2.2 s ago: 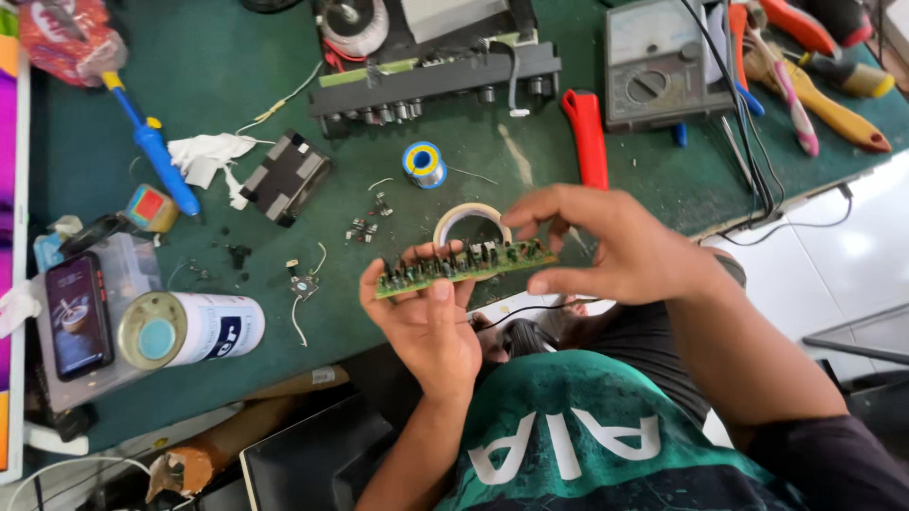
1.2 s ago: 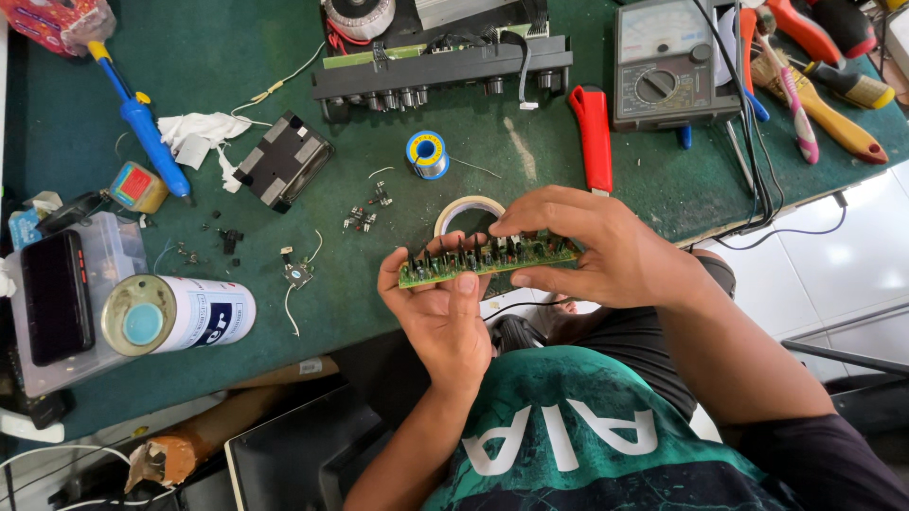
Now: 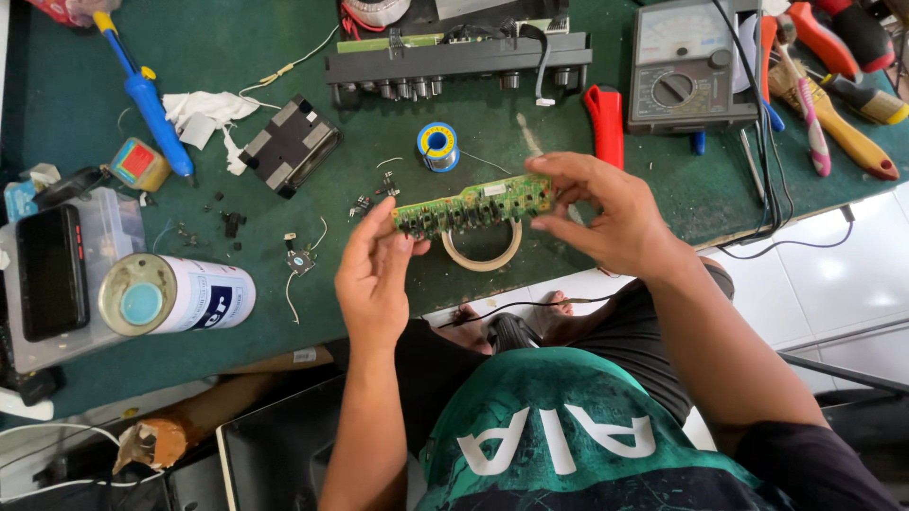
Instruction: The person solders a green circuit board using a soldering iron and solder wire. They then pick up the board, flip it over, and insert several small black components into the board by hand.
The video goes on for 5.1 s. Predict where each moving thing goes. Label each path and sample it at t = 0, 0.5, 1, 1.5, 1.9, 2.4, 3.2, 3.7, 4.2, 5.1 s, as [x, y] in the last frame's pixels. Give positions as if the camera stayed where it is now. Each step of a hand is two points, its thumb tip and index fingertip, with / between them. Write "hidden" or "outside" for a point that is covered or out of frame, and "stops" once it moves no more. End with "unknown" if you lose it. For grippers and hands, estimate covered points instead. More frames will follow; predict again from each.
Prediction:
green circuit board: [472, 207] [475, 227] [480, 218] [484, 223] [484, 223] [486, 224] [486, 224] [506, 223] [501, 207] [506, 279]
small black switch component: [388, 185] [388, 185] [388, 185] [388, 185] [388, 185] [388, 185] [506, 213] [574, 230] [597, 205] [545, 249]
left hand: [400, 242]/[387, 206] [417, 257]/[411, 238] [419, 249]/[412, 234] [425, 248]/[421, 227] [426, 246]/[417, 223] [343, 215]/[348, 203] [527, 291]/[508, 254] [529, 250]/[502, 203] [505, 236]/[504, 183] [487, 277]/[517, 242]
right hand: [536, 220]/[539, 163] [547, 210]/[538, 212] [554, 201]/[544, 205] [557, 204]/[548, 208] [557, 219]/[551, 204] [588, 191]/[575, 162] [544, 290]/[553, 275] [596, 236]/[598, 231] [631, 209]/[620, 205] [583, 254]/[589, 243]

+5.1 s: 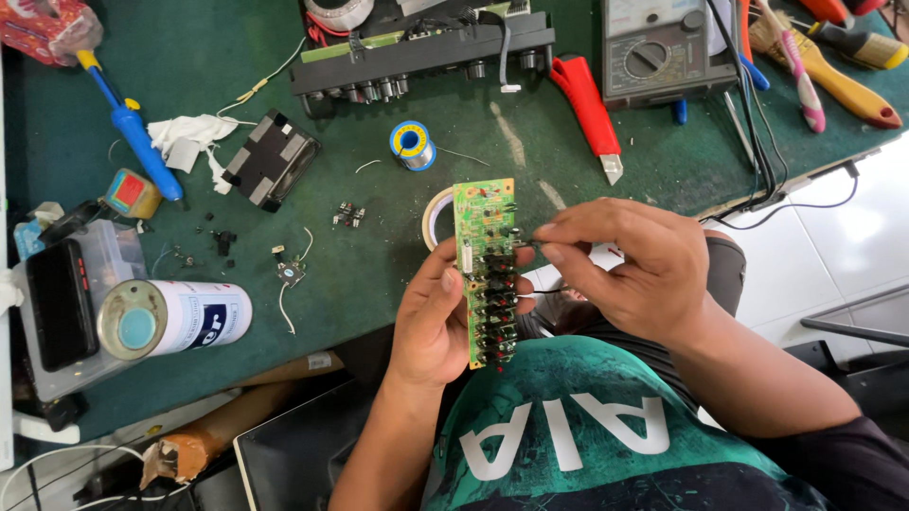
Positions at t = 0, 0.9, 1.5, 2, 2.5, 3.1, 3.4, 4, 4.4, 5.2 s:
green circuit board: [487, 273] [498, 280] [505, 281] [502, 284] [498, 292] [503, 299] [507, 310] [510, 305] [515, 291] [495, 305]
small black switch component: [523, 238] [525, 241] [526, 240] [514, 249] [515, 259] [524, 270] [523, 270] [525, 264] [520, 274] [510, 297]
left hand: [456, 273]/[487, 235] [475, 286]/[485, 226] [485, 288]/[486, 235] [489, 294]/[494, 244] [487, 307]/[488, 252] [493, 313]/[502, 257] [496, 306]/[508, 261] [510, 310]/[511, 269] [520, 321]/[510, 269] [534, 341]/[522, 308]
right hand: [546, 242]/[549, 231] [550, 238]/[546, 226] [539, 232]/[539, 225] [547, 245]/[532, 241] [559, 267]/[546, 246] [570, 283]/[565, 256] [564, 252]/[571, 248] [571, 274]/[568, 252] [570, 275]/[554, 265] [547, 312]/[546, 265]

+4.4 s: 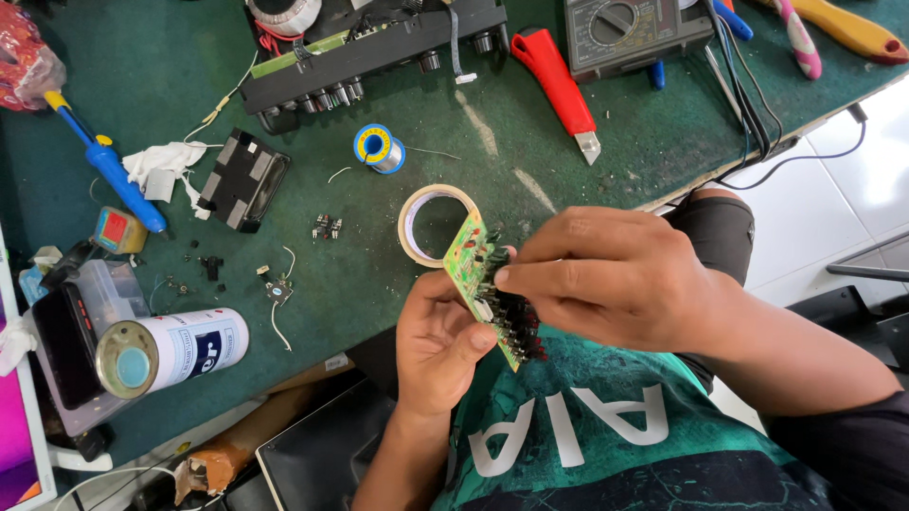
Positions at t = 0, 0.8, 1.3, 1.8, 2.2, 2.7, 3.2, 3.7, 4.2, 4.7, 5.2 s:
green circuit board: [491, 291] [473, 307] [477, 303] [464, 293] [475, 302] [481, 303] [481, 304] [424, 321] [381, 358] [388, 339] [408, 317]
small black switch component: [496, 275] [488, 297] [489, 297] [472, 261] [473, 278] [476, 280] [473, 280] [424, 295] [377, 334] [389, 316] [412, 293]
small black switch component: [321, 229] [321, 229] [321, 229] [321, 229] [321, 229] [321, 229] [321, 229] [321, 229] [318, 228] [369, 225] [441, 220]
left hand: [485, 334]/[474, 277] [502, 352]/[490, 317] [503, 339]/[488, 308] [450, 318]/[451, 270] [449, 323]/[471, 275] [455, 320]/[477, 277] [456, 323]/[475, 280] [397, 332]/[422, 286] [357, 374]/[371, 328] [361, 354]/[381, 301] [385, 332]/[401, 281]
right hand: [522, 287]/[504, 279] [507, 325]/[503, 274] [503, 320]/[499, 279] [502, 277]/[493, 246] [492, 295]/[489, 275] [498, 290]/[489, 272] [503, 289]/[486, 273] [445, 216]/[441, 210] [331, 241]/[324, 229] [291, 205]/[283, 200] [455, 221]/[453, 200]

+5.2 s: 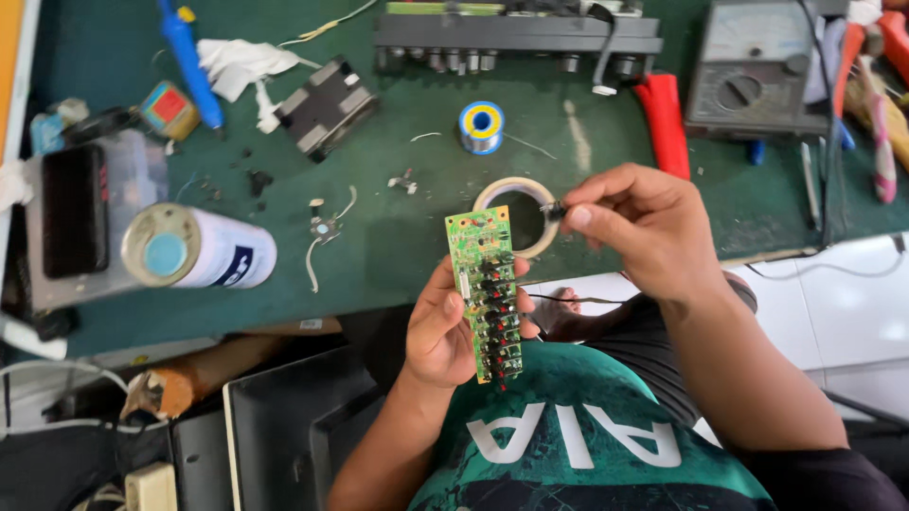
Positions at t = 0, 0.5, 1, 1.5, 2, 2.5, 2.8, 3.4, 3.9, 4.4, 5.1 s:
green circuit board: [484, 294] [530, 296] [534, 295] [545, 288] [554, 288] [558, 288] [559, 290] [555, 292] [554, 291] [557, 289] [563, 293]
small black switch component: [496, 273] [543, 270] [547, 270] hidden hidden hidden hidden hidden hidden hidden hidden
small black switch component: [554, 213] [580, 235] [600, 242] [594, 256] [586, 258] [586, 258] [587, 257] [589, 257] [592, 255] [591, 253] [596, 263]
left hand: [459, 301]/[486, 258] [506, 303]/[528, 263] [512, 308]/[529, 261] [539, 317]/[535, 258] [554, 323]/[541, 266] [556, 323]/[543, 270] [555, 324]/[542, 267] [543, 326]/[523, 264] [541, 327]/[519, 264] [543, 324]/[521, 261] [542, 312]/[532, 271]
right hand: [569, 218]/[573, 199] [596, 237]/[599, 220] [625, 245]/[632, 225] [610, 266]/[618, 257] [600, 266]/[607, 260] [594, 271]/[605, 266] [597, 270]/[607, 266] [589, 270]/[600, 261] [592, 266]/[603, 261] [592, 266]/[599, 257] [602, 278]/[601, 264]

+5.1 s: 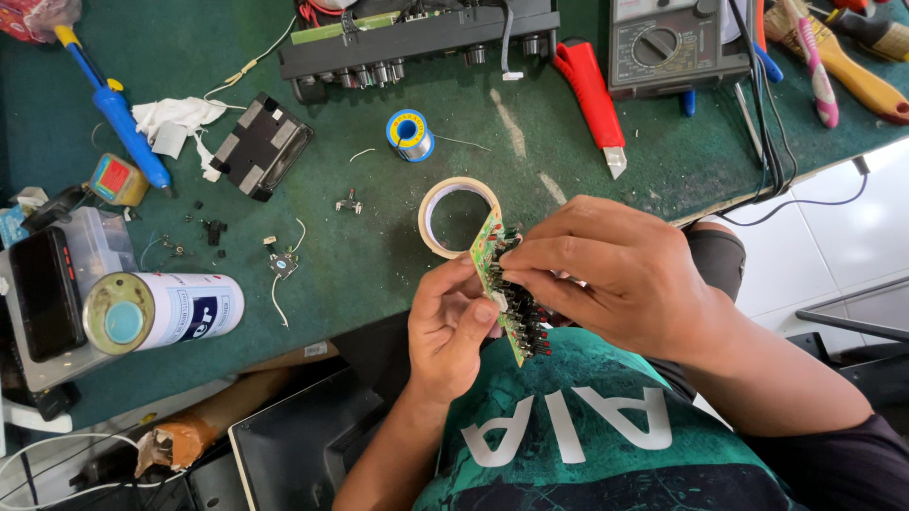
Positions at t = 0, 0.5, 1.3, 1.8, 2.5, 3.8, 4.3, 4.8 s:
green circuit board: [506, 287] [485, 301] [512, 305] [515, 315] [506, 306] [512, 299] [449, 313] [411, 345]
small black switch component: [498, 261] [488, 259] [525, 280] [531, 291] [515, 271] [513, 269] [444, 277] [410, 312]
left hand: [488, 310]/[472, 271] [449, 292]/[451, 252] [488, 326]/[483, 284] [491, 335]/[488, 295] [480, 302]/[473, 262] [504, 300]/[481, 256] [428, 313]/[412, 276] [374, 343]/[376, 303]
right hand: [512, 273]/[508, 260] [526, 261]/[530, 225] [526, 282]/[523, 268] [537, 284]/[538, 272] [528, 285]/[532, 268] [523, 265]/[529, 258] [464, 222]/[468, 207] [363, 206]/[353, 195]

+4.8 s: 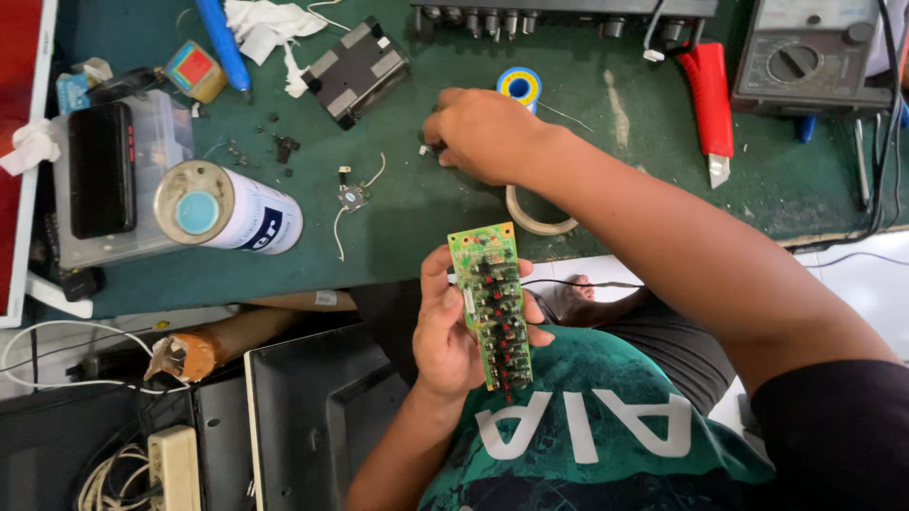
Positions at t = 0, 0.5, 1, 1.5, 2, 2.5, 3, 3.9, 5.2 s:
green circuit board: [491, 305] [519, 296] [578, 286] [589, 288] [606, 292] [610, 292] [594, 295] [595, 301] [611, 303]
small black switch component: [497, 273] [530, 264] [592, 255] [601, 256] [619, 260] [622, 260] [609, 263] [613, 266] [628, 262]
small black switch component: [429, 148] [527, 176] [673, 218] [653, 240] [646, 244] [663, 234] [681, 219] [674, 223] [648, 238]
left hand: [455, 295]/[462, 256] [487, 286]/[496, 249] [547, 283]/[548, 242] [566, 288]/[561, 244] [586, 293]/[584, 249] [597, 298]/[594, 251] [568, 297]/[568, 251] [569, 289]/[575, 244] [590, 286]/[599, 236]
right hand: [446, 162]/[438, 148] [562, 173]/[572, 162] [683, 232]/[691, 214] [666, 255]/[679, 243] [657, 253]/[665, 242] [682, 245]/[689, 232] [696, 231]/[704, 217] [679, 241]/[699, 234] [676, 232]/[674, 249]

